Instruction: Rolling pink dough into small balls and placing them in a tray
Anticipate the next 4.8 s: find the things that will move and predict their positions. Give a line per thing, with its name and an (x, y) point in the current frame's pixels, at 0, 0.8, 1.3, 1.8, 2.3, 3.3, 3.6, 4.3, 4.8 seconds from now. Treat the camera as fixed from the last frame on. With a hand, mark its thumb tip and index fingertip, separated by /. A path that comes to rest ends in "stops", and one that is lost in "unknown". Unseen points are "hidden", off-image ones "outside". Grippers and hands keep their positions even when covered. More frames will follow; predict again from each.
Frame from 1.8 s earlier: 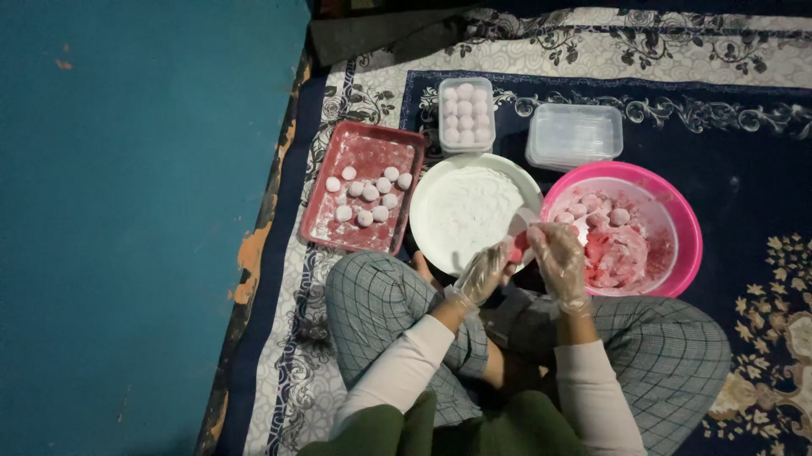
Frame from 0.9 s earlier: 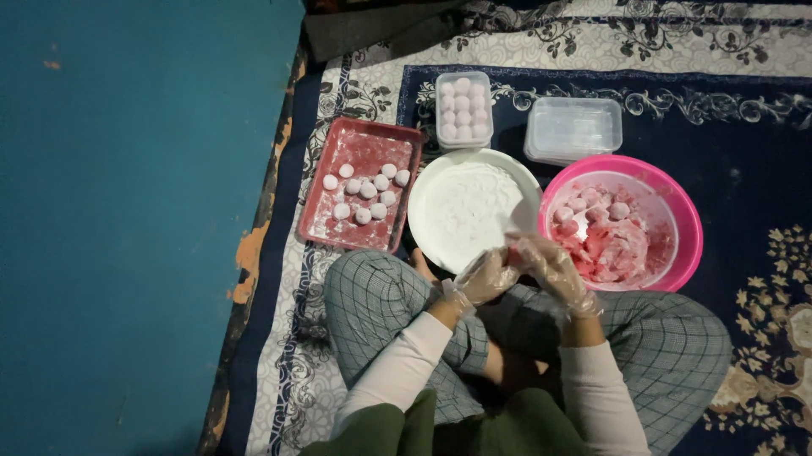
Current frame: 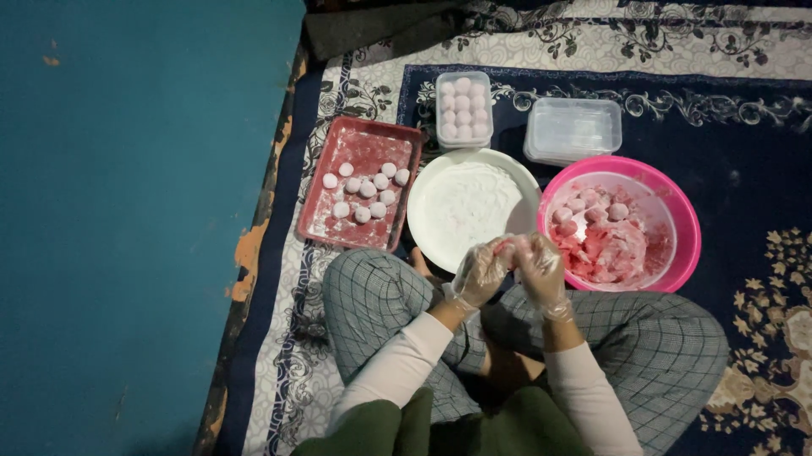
small piece of pink dough: (507, 247) (535, 255) (532, 251) (506, 230) (512, 244) (528, 254) (533, 259) (515, 251) (506, 240)
left hand: (521, 246)/(517, 248) (520, 267)/(518, 261) (515, 257)/(513, 259) (505, 232)/(507, 255) (512, 243)/(504, 252) (524, 264)/(522, 254) (534, 265)/(523, 282) (513, 232)/(527, 254) (508, 234)/(512, 254)
right hand: (520, 242)/(521, 249) (541, 226)/(533, 226) (543, 234)/(547, 219) (510, 241)/(511, 234) (573, 226)/(549, 221) (532, 234)/(528, 235) (546, 226)/(535, 230) (521, 233)/(525, 235) (555, 235)/(520, 226)

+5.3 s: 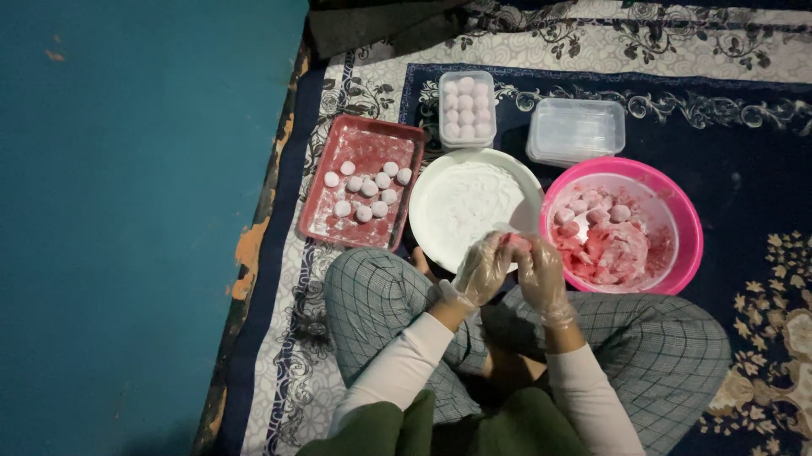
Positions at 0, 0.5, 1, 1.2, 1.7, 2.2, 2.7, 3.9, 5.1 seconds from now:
small piece of pink dough: (511, 242) (510, 249) (520, 253) (526, 255) (536, 260) (533, 256) (503, 234) (525, 254) (528, 250)
left hand: (515, 239)/(512, 242) (513, 237)/(508, 256) (525, 247)/(521, 271) (517, 260)/(516, 254) (527, 271)/(516, 282) (514, 269)/(511, 259) (510, 235)/(507, 259) (516, 263)/(520, 257) (520, 251)/(530, 281)
right hand: (517, 242)/(521, 246) (518, 252)/(512, 255) (536, 233)/(528, 247) (539, 229)/(531, 239) (550, 227)/(536, 231) (543, 245)/(545, 224) (507, 248)/(504, 246) (535, 234)/(531, 251) (550, 222)/(548, 235)

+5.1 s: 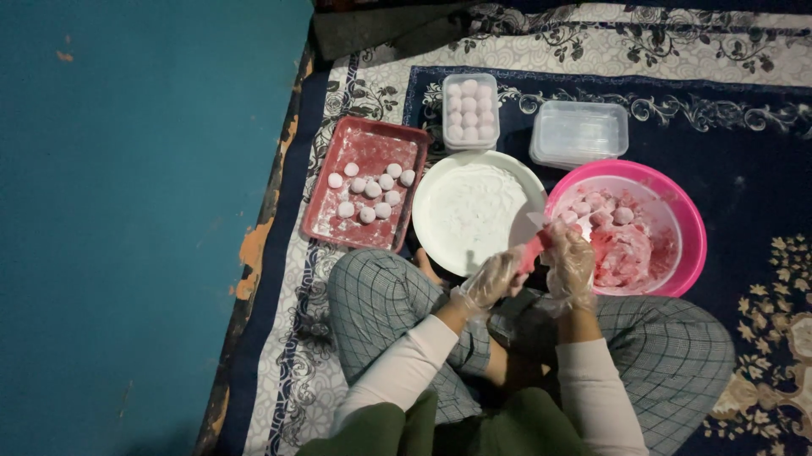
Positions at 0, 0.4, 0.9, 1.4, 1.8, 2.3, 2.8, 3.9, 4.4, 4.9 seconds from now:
small piece of pink dough: (532, 251) (512, 240) (516, 242) (518, 249) (524, 251) (534, 256) (534, 255) (509, 241) (506, 243) (519, 253)
left hand: (524, 252)/(533, 282) (511, 242)/(527, 265) (527, 244)/(529, 254) (526, 251)/(519, 259) (545, 261)/(531, 267) (540, 269)/(531, 274) (534, 277)/(528, 279) (517, 261)/(509, 235) (519, 245)/(509, 255) (520, 251)/(520, 268)
right hand: (554, 223)/(552, 235) (511, 253)/(514, 231) (518, 245)/(521, 220) (499, 246)/(502, 240) (531, 236)/(528, 253) (544, 216)/(538, 239) (550, 225)/(546, 244) (507, 250)/(505, 229) (516, 250)/(508, 231) (534, 235)/(527, 243)

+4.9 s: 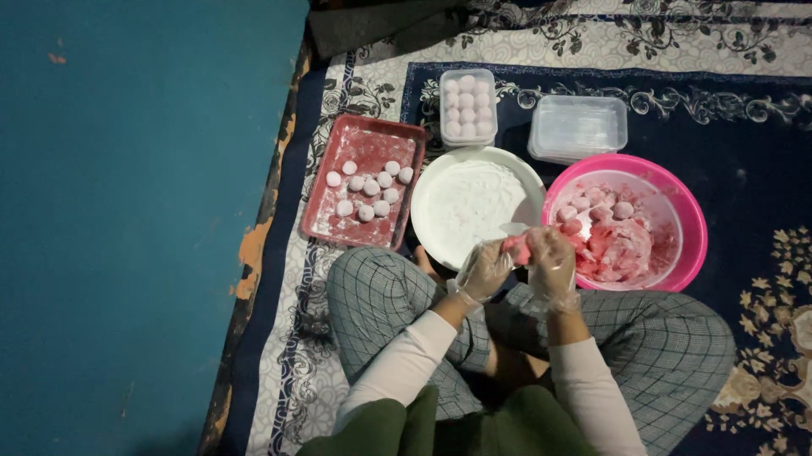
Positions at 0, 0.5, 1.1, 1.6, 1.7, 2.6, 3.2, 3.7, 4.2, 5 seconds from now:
small piece of pink dough: (518, 248) (535, 249) (529, 245) (504, 230) (503, 230) (510, 235) (507, 238) (508, 243) (507, 248) (509, 251)
left hand: (519, 245)/(519, 262) (521, 261)/(522, 269) (525, 251)/(522, 271) (509, 224)/(514, 246) (516, 228)/(515, 255) (511, 216)/(514, 247) (496, 230)/(510, 256) (502, 232)/(518, 247) (502, 230)/(519, 243) (541, 265)/(535, 228)
right hand: (533, 229)/(526, 237) (558, 223)/(548, 231) (549, 218)/(551, 229) (521, 240)/(514, 231) (540, 237)/(517, 236) (506, 251)/(497, 239) (507, 255)/(511, 215) (503, 264)/(509, 228) (495, 263)/(505, 240) (506, 253)/(515, 251)

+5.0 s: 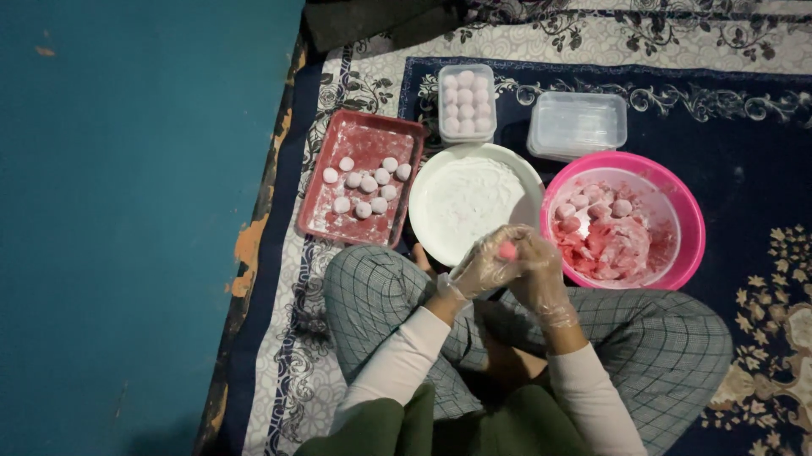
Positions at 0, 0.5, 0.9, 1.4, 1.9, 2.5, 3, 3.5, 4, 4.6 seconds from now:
small piece of pink dough: (507, 251) (488, 241) (493, 248) (497, 235) (498, 235) (504, 240) (510, 234) (511, 240) (504, 239) (483, 249)
left hand: (539, 265)/(534, 228) (502, 251)/(525, 232) (525, 258)/(511, 251) (475, 220)/(511, 218) (494, 217)/(505, 217) (489, 222)/(514, 230) (497, 222)/(516, 214) (500, 227)/(521, 212) (489, 207)/(515, 214) (477, 215)/(489, 247)
right hand: (504, 252)/(513, 250) (508, 259)/(513, 229) (542, 247)/(546, 228) (521, 245)/(526, 228) (496, 257)/(498, 245) (491, 246)/(497, 234) (493, 247)/(511, 224) (502, 249)/(515, 240) (504, 252)/(517, 238) (540, 237)/(551, 217)

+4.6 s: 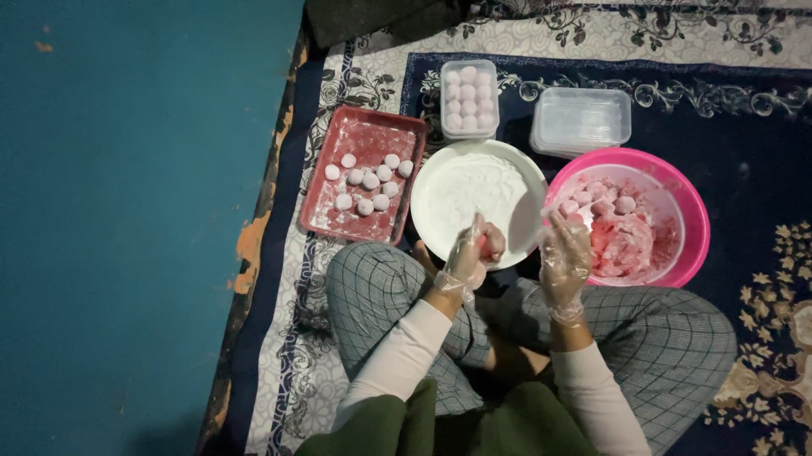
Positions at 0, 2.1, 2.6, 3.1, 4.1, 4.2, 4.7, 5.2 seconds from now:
small piece of pink dough: (486, 247) (508, 257) (500, 259) (493, 261) hidden hidden (498, 252) (505, 252)
left hand: (480, 212)/(492, 245) (494, 241)/(518, 217) (511, 224)/(542, 229) (498, 252)/(494, 226) (463, 263)/(464, 205) (451, 251)/(466, 199) (460, 205)/(513, 202) (487, 258)/(485, 232)
right hand: (544, 236)/(555, 215) (533, 224)/(527, 197) (508, 195)/(516, 188) (523, 232)/(511, 213) (467, 253)/(471, 205) (452, 274)/(460, 219) (500, 228)/(509, 199) (540, 204)/(529, 175)

